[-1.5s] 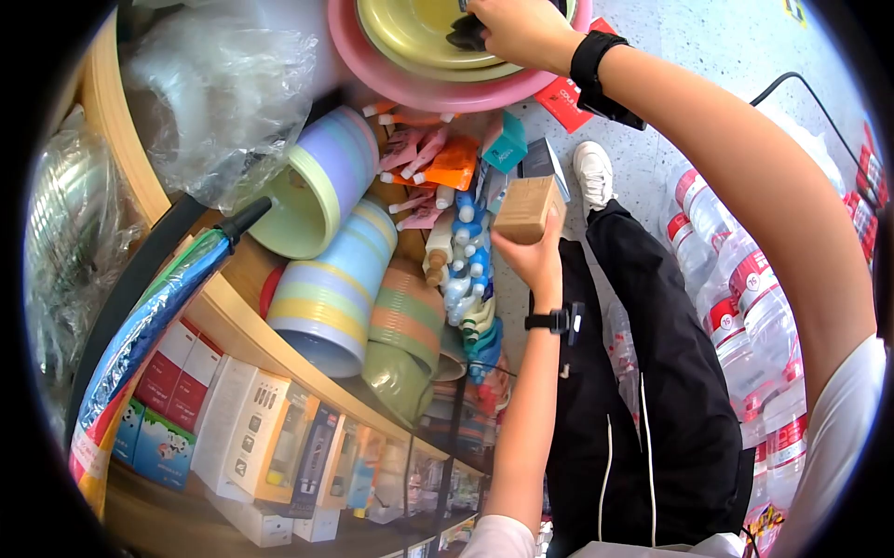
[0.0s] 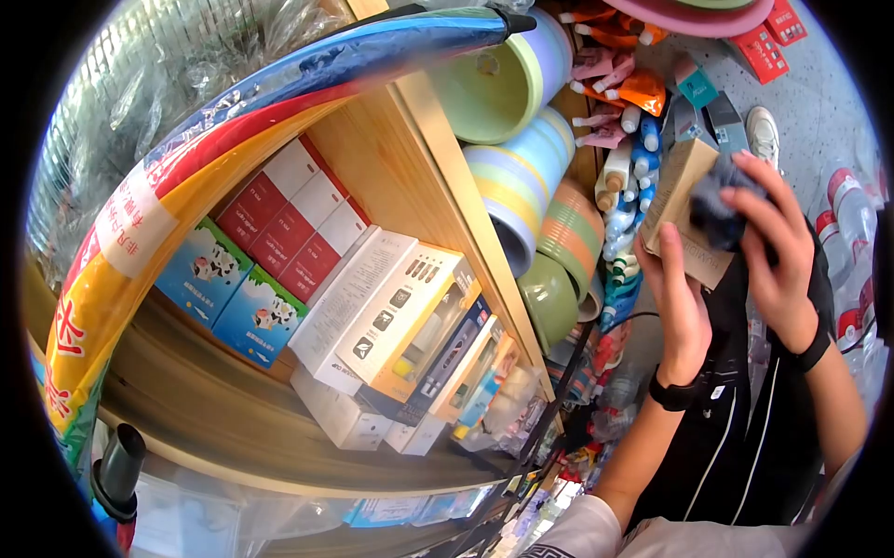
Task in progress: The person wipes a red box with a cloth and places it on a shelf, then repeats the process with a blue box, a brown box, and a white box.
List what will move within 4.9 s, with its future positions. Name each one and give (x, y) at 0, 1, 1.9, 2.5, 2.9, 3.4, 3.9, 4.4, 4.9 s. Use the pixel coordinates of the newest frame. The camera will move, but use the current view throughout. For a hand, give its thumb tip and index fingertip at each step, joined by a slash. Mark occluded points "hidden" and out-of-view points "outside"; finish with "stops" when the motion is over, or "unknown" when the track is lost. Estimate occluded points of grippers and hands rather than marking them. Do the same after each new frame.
brown cardboard box: (684, 209) (687, 247) (703, 272) (682, 319) (667, 322) (629, 296) (664, 228) (671, 164) (669, 49)
grey and blue cloth: (724, 202) (737, 221) (752, 245) (738, 294) (728, 323) (696, 329) (767, 212) hidden hidden
left hand: (657, 226)/(652, 207) (719, 277)/(625, 212) (650, 280)/(632, 233) (669, 371)/(628, 277) (609, 349)/(632, 304) (574, 326)/(601, 281) (665, 226)/(622, 219) (686, 159)/(632, 165) (703, 63)/(609, 51)
right hand: (748, 188)/(737, 150) (747, 202)/(717, 186) (774, 236)/(739, 202) (710, 249)/(687, 264) (706, 273)/(677, 270) (692, 293)/(669, 290) (756, 186)/(762, 193) (724, 139)/(754, 113) (719, 147)/(738, 109)

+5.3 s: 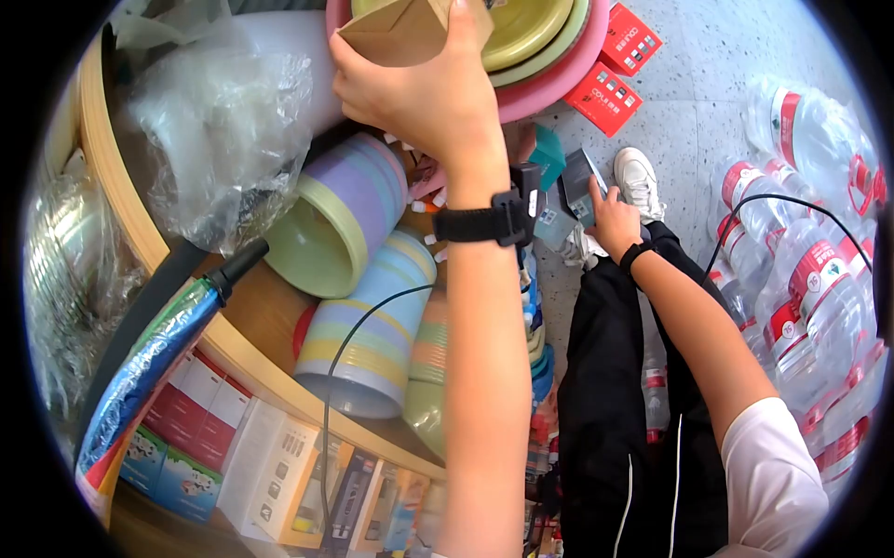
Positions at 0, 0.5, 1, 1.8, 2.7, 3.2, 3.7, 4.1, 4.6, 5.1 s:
brown cardboard box: (415, 28) (459, 14) (430, 7) (453, 160) (508, 260) (525, 74) (457, 11) stops
grey and blue cloth: hidden hidden hidden (677, 195) (651, 297) (672, 118) (565, 89) (690, 178) (690, 227) (680, 236)
grey-blue box: (580, 183) (586, 180) (594, 180) (637, 168) (637, 168) (637, 168) (637, 168) (637, 168) (637, 168) (616, 162)
left hand: (449, 15)/(343, 37) (488, 5)/(408, 2) outside/(385, 12) (401, 167)/(444, 118) (462, 236)/(498, 187) (432, 38)/(461, 31) outside (464, 120)/(443, 104) (636, 223)/(600, 182) (606, 211)/(592, 175)
right hand: (587, 226)/(593, 175) (587, 226)/(600, 173) (605, 223)/(613, 166) (655, 182)/(667, 151) (608, 285)/(623, 230) (618, 53)/(612, 22) (501, 17)/outside (688, 143)/(678, 140) (681, 205)/(678, 201) (674, 211)/(671, 209)

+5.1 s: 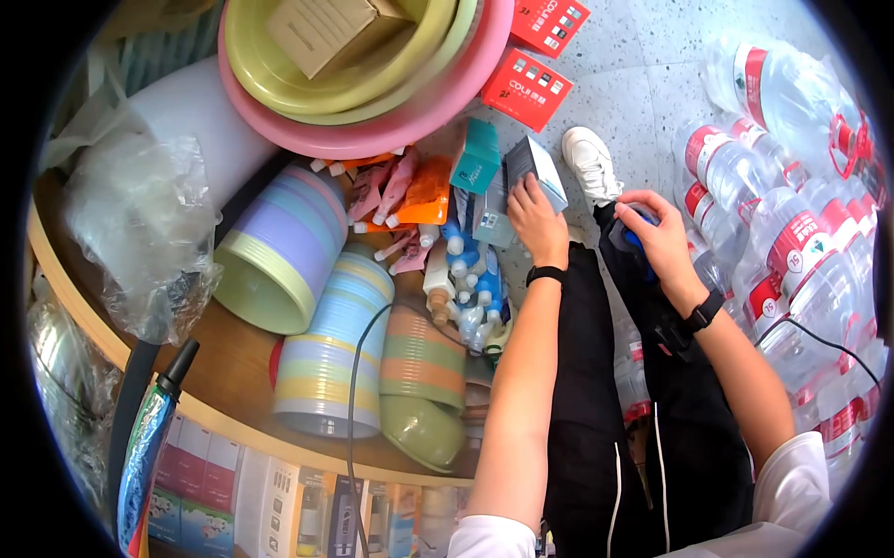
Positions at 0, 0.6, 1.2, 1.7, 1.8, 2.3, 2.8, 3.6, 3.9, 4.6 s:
grey and blue cloth: (631, 233) (633, 233) (553, 123) (579, 134) (584, 136) (606, 147) (620, 166) (646, 206) (640, 275) (560, 427)
dark red and white box with green dot: hidden hidden hidden hidden hidden (484, 75) (484, 71) (503, 141) (493, 244) (524, 528)
bright red COLA box: (527, 89) (527, 89) (527, 89) (518, 92) (523, 92) (577, 114) stops
left hand: (552, 205)/(529, 171) (550, 217)/(531, 180) (550, 204)/(536, 170) (548, 204)/(535, 169) (560, 199)/(536, 167) (500, 101)/(440, 99) (509, 80)/(449, 73) (527, 153)/(474, 152) (526, 264)/(463, 257) (537, 548)/(501, 536)
right hand: (621, 206)/(618, 202) (617, 194)/(615, 189) (521, 128)/(561, 51) (529, 123)/(532, 48) (540, 122)/(537, 52) (596, 143)/(590, 82) (599, 155)/(592, 92) (623, 192)/(634, 149) (625, 279)/(622, 224) (543, 413)/(524, 388)

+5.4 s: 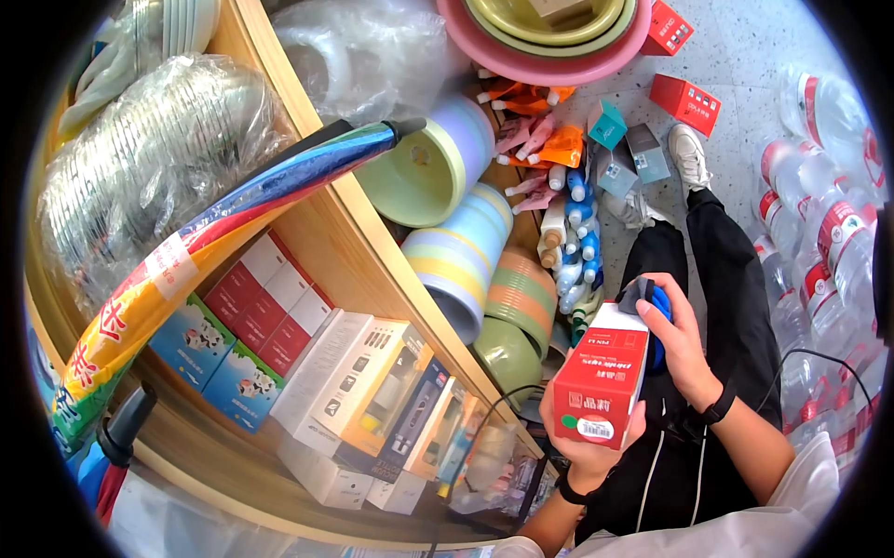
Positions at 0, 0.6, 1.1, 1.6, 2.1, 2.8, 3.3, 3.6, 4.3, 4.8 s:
grey and blue cloth: (648, 310) (623, 354) (622, 341) (617, 357) (581, 358) (567, 352) (509, 333) (471, 302) (532, 310) (578, 295)
dark red and white box with green dot: (602, 377) (607, 405) (624, 401) (562, 383) (536, 398) (517, 386) (452, 373) (362, 337) (264, 268) (238, 290)
left hand: (644, 402)/(556, 375) (631, 426)/(589, 370) (638, 427)/(601, 364) (568, 392)/(546, 348) (562, 442)/(543, 376) (459, 355)/(479, 307) (530, 379)/(471, 319) (358, 379)/(361, 306) (248, 252)/(254, 274) (234, 240)/(235, 267)
right hand: (639, 304)/(638, 284) (623, 349)/(619, 329) (621, 340)/(620, 334) (616, 389)/(615, 337) (589, 353)/(570, 330) (566, 373)/(542, 329) (532, 376)/(480, 339) (497, 327)/(451, 293) (526, 328)/(509, 291) (569, 312)/(562, 274)

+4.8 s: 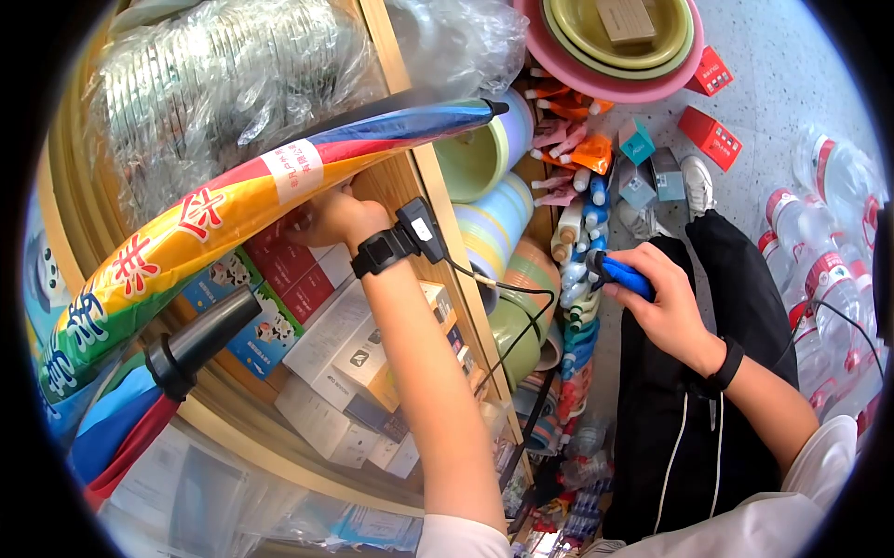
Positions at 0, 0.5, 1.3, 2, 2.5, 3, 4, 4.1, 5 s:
grey and blue cloth: (620, 275) (633, 259) (643, 253) (654, 241) (645, 242) (649, 238) (677, 213) (678, 213) (692, 214)
left hand: (295, 176)/(282, 205) (316, 161)/(302, 194) (277, 189)/(279, 173) (307, 141)/(298, 151) (305, 176)/(287, 168) (321, 157)/(305, 150) (328, 133)/(318, 127) (325, 129)/(315, 124) (318, 152)/(305, 137)
right hand: (610, 288)/(610, 257) (622, 271)/(621, 244) (634, 263)/(636, 240) (645, 251)/(646, 226) (636, 252)/(636, 227) (642, 247)/(641, 222) (669, 224)/(671, 199) (670, 222)/(673, 197) (683, 222)/(687, 198)

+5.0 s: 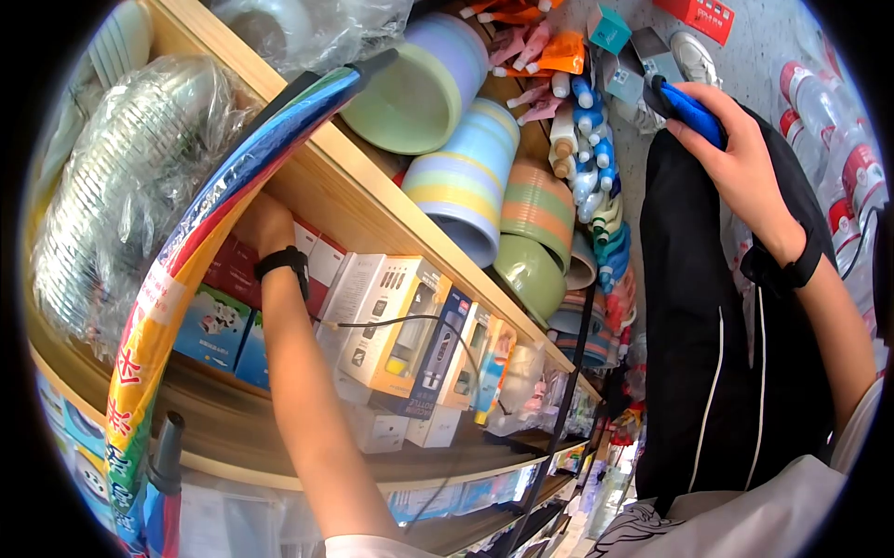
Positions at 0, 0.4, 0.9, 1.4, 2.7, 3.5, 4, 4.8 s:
grey and blue cloth: (687, 112) (683, 108) (696, 104) (710, 104) (747, 116) (729, 108) (729, 82) (703, 169)
grey-blue box: (655, 56) (655, 56) (655, 56) (655, 56) (655, 56) (655, 56) (659, 51) (715, 178)
left hand: (253, 175)/(236, 167) (252, 200)/(240, 191) (254, 199)/(227, 184) (249, 198)/(217, 192) (381, 199)/(355, 189) (671, 78)/(625, 63) (666, 78)/(653, 40) (701, 249)/(715, 220)
right hand: (676, 124)/(674, 90) (674, 119)/(672, 84) (686, 114)/(685, 80) (699, 112)/(698, 81) (735, 127)/(733, 94) (725, 85)/(721, 90) (727, 59)/(722, 62) (722, 175)/(702, 161)

